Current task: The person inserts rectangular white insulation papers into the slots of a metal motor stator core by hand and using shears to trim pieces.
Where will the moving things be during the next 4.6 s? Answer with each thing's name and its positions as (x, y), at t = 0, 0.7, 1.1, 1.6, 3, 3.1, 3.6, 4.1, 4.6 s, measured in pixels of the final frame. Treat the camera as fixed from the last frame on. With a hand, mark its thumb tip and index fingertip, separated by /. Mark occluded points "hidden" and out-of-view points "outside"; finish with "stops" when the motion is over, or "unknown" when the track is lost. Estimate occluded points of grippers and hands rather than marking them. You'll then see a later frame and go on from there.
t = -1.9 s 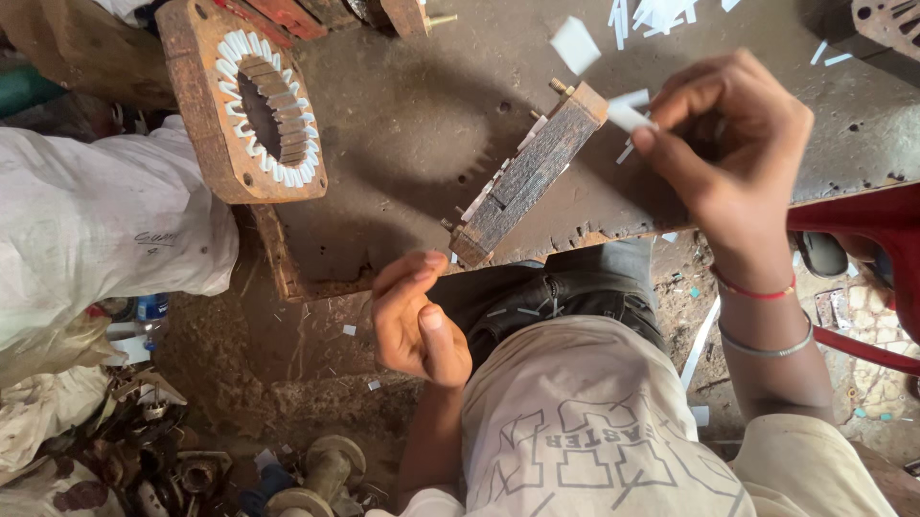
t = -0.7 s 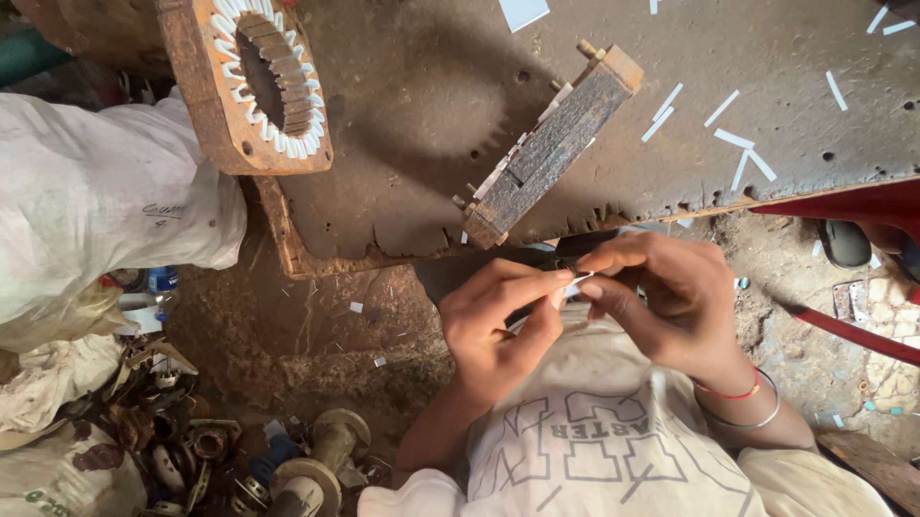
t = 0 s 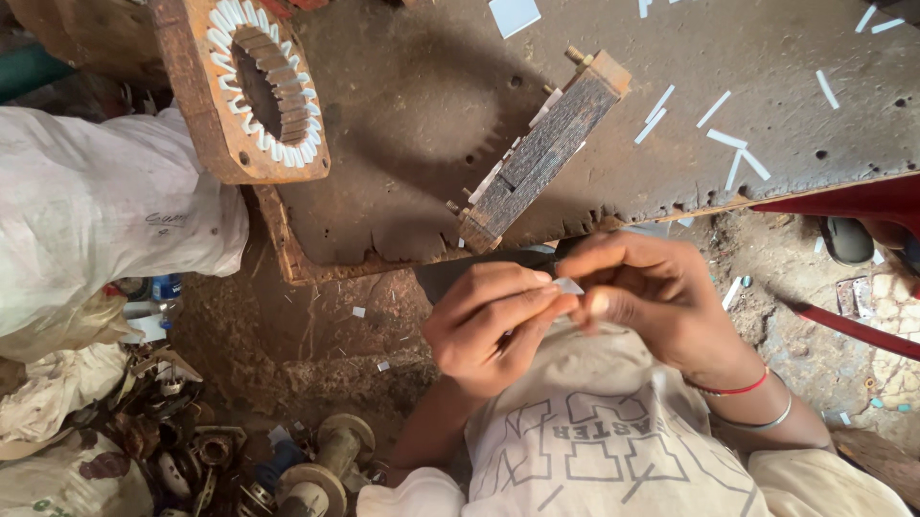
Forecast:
white insulation paper: (513, 14) (513, 14) (513, 14) (513, 14) (513, 14) (513, 14) (596, 163) (579, 286) (586, 281)
left hand: (570, 307)/(548, 292) (556, 279)/(548, 274) (551, 282)/(549, 283) (553, 280)/(547, 277) (513, 127)/(525, 115) (512, 125)/(520, 116) (379, 249)/(371, 229) (560, 287)/(566, 246) (577, 292)/(575, 269)
right hand: (594, 299)/(574, 276) (579, 286)/(571, 258) (588, 286)/(576, 259) (565, 287)/(571, 260) (652, 48)/(616, 22) (619, 34)/outside (581, 228)/(590, 172) (592, 283)/(605, 272) (603, 272)/(596, 255)

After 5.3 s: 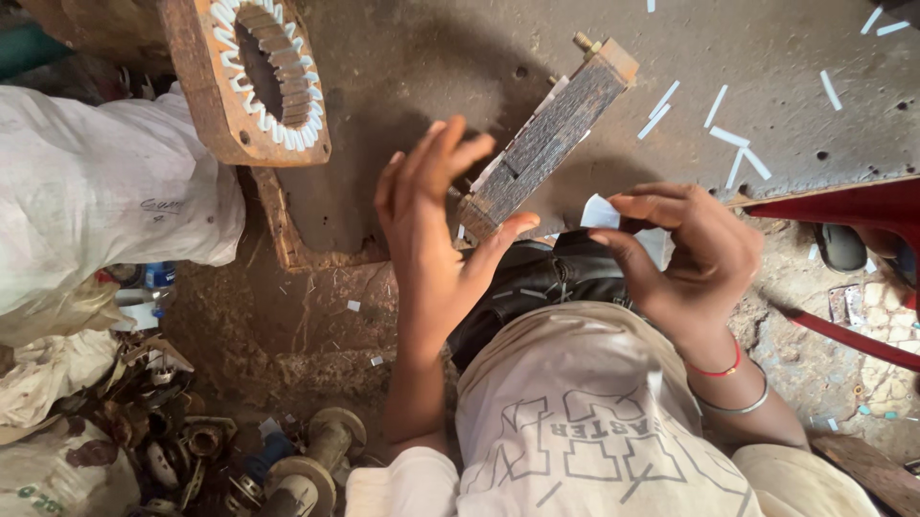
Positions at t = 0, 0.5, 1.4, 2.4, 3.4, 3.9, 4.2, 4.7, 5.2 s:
dark metal stator core, partly lined: (548, 139) (549, 136) (549, 121) (530, 157) (515, 157) stops
white insulation paper: (599, 213) (598, 165) hidden hidden hidden hidden hidden hidden hidden
white insulation paper: hidden hidden hidden hidden (647, 153) (638, 178) (638, 257) (627, 271) (548, 237)
white insulation paper: hidden hidden hidden hidden (708, 77) (751, 40) stops
left hand: (528, 219)/(448, 136) (529, 179)/(477, 116) (526, 93)/(552, 79) (538, 150)/(533, 165) (413, 301)/(401, 288) (602, 289)/(606, 270) (611, 282)/(615, 267) (616, 308)/(627, 283) (512, 303)/(495, 280)
right hand: (592, 231)/(627, 205) (598, 175)/(621, 156) (612, 109)/(632, 116) (687, 121)/(671, 67) (663, 196)/(643, 153) (646, 241)/(661, 172) (658, 258)/(654, 253) (660, 276)/(658, 268) (563, 253)/(575, 227)

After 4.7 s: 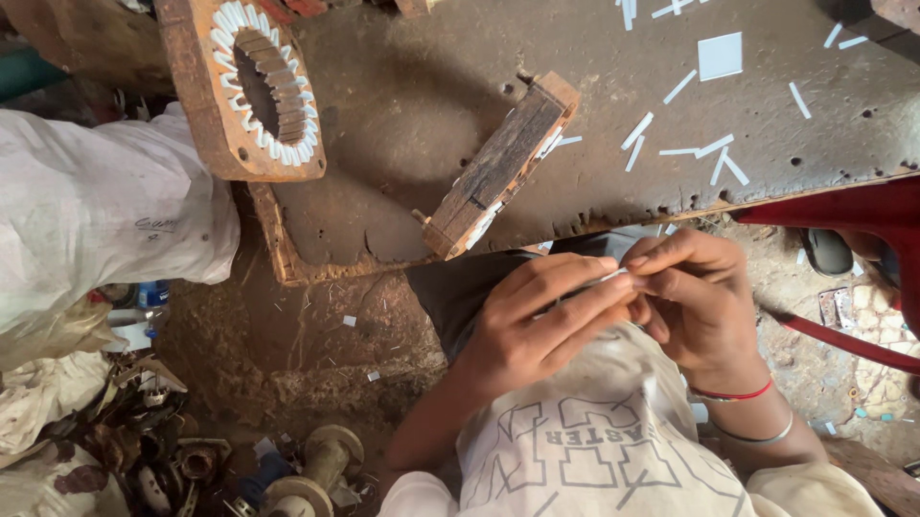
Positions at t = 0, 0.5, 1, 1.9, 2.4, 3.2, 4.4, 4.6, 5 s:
dark metal stator core, partly lined: (502, 167) (502, 167) (529, 161) (502, 168) (508, 160) (508, 160) (508, 145) (512, 148) (517, 150)
white insulation paper: (615, 273) (537, 241) (520, 221) hidden hidden hidden hidden hidden hidden
white insulation paper: (720, 56) (720, 56) (720, 56) (720, 56) (660, 215) (563, 293) (511, 205) hidden hidden
left hand: (605, 309)/(614, 283) (503, 305)/(486, 283) (478, 245)/(466, 183) (507, 205)/(458, 191) (488, 290)/(477, 281) (565, 302)/(554, 285) (486, 254)/(456, 160) (502, 255)/(457, 159) (504, 248)/(454, 163)
right hand: (648, 278)/(646, 270) (553, 256)/(563, 231) (522, 219)/(532, 210) (671, 152)/(660, 138) (656, 229)/(661, 231) (583, 295)/(571, 282) (539, 207)/(526, 198) (523, 200)/(555, 196) (536, 188)/(560, 194)

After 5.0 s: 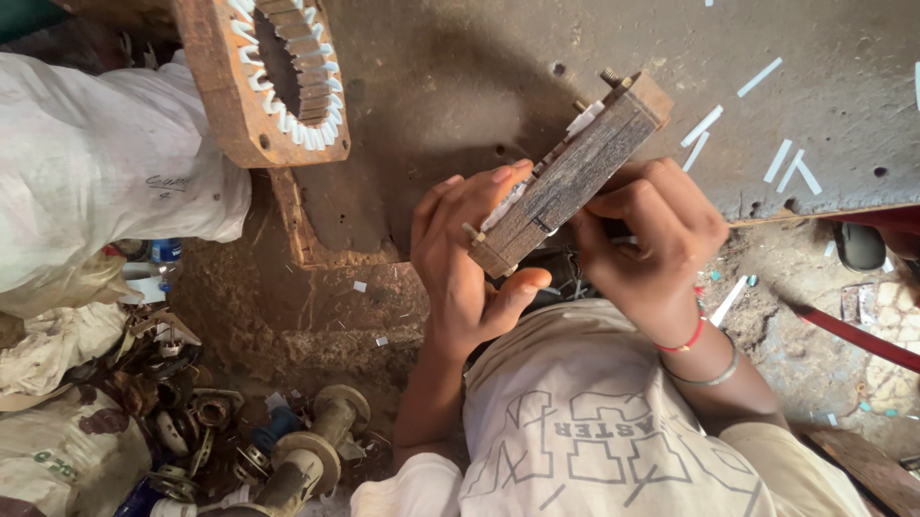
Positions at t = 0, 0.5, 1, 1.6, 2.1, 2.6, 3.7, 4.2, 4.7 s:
white insulation paper: hidden hidden hidden (723, 69) (597, 282) (587, 305) hidden hidden hidden
left hand: (543, 275)/(492, 175) (548, 248)/(502, 182) (558, 221)/(492, 182) (468, 292)/(430, 274) (573, 290)/(570, 272) (599, 321)/(574, 306) (544, 138)/(569, 129) (548, 141)/(565, 121) (531, 130)/(540, 109)
right hand: (575, 199)/(603, 211) (569, 221)/(596, 235) (723, 137)/(731, 146) (764, 85)/(748, 53) (603, 294)/(604, 280) (613, 320)/(606, 301) (610, 164)/(639, 170) (591, 173)/(632, 171) (772, 0)/outside

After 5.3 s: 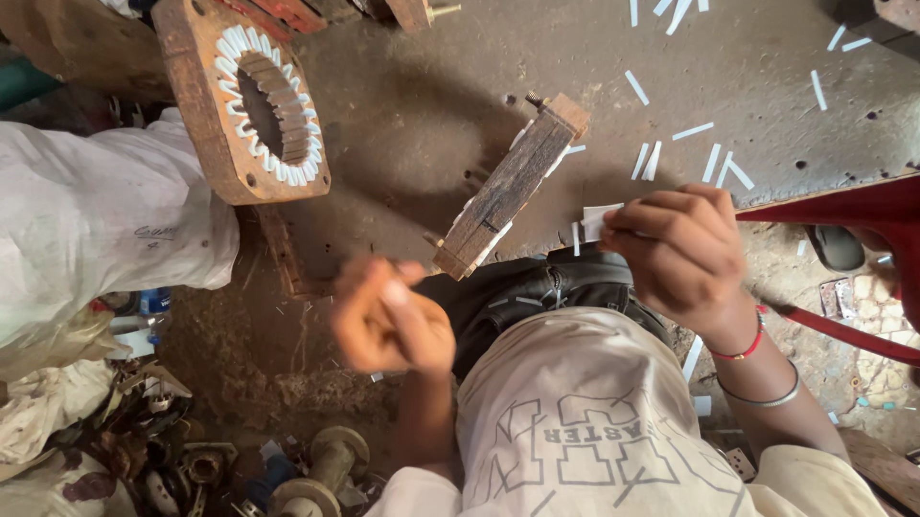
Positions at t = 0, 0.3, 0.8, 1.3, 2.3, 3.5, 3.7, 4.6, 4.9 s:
white insulation paper: (601, 221) (621, 230) (650, 212) (617, 259) (558, 180) hidden hidden hidden hidden
white insulation paper: hidden hidden hidden hidden hidden hidden (667, 26) (688, 41) (688, 41)
white insulation paper: hidden hidden hidden hidden hidden hidden hidden (741, 9) (590, 317)
left hand: (388, 279)/(373, 266) (533, 292)/(533, 278) (621, 227)/(613, 209) (589, 267)/(599, 241) (394, 256)/(392, 221) (499, 151)/(519, 135) (494, 146)/(508, 130) (437, 157)/(445, 134) (488, 324)/(493, 296)
right hand: (600, 236)/(608, 239) (639, 229)/(650, 221) (668, 205)/(679, 208) (617, 275)/(626, 250) (577, 186)/(576, 183) (686, 67)/(675, 59) (717, 25)/(717, 4) (738, 51)/(751, 40) (626, 318)/(630, 310)

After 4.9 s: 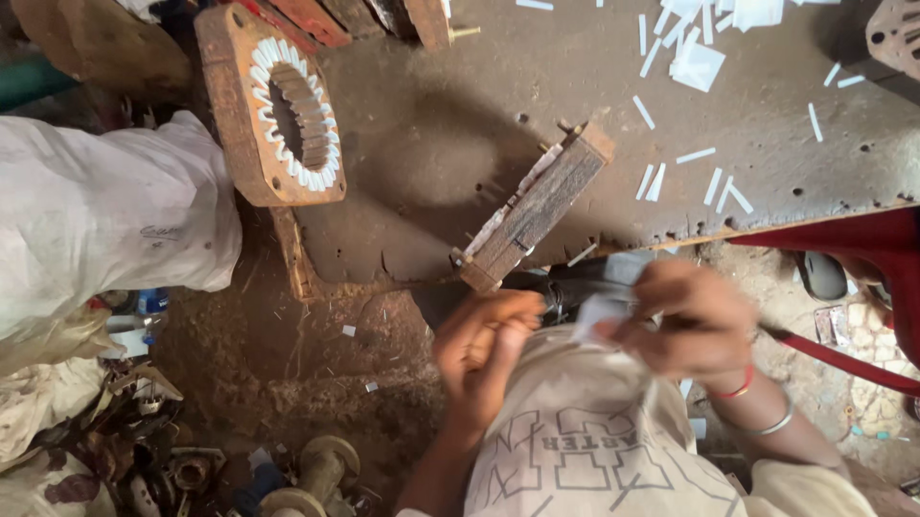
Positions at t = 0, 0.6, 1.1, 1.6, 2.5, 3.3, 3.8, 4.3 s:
dark metal stator core, partly lined: (536, 208) (536, 208) (536, 208) (536, 208) (525, 192) (538, 194) (579, 210) (577, 201)
white insulation paper: (601, 319) (563, 304) (561, 309) hidden hidden hidden hidden hidden
left hand: (499, 324)/(505, 297) (542, 311)/(543, 293) (564, 322)/(550, 306) (453, 169)/(460, 155) (503, 183)/(514, 169) (505, 170)/(514, 156) (638, 324)/(597, 251) (644, 318)/(593, 239)
right hand: (636, 321)/(640, 314) (580, 310)/(572, 294) (578, 327)/(575, 301) (568, 210)/(565, 205) (564, 196)/(598, 211) (568, 216)/(585, 222) (619, 199)/(677, 162) (608, 197)/(671, 149)

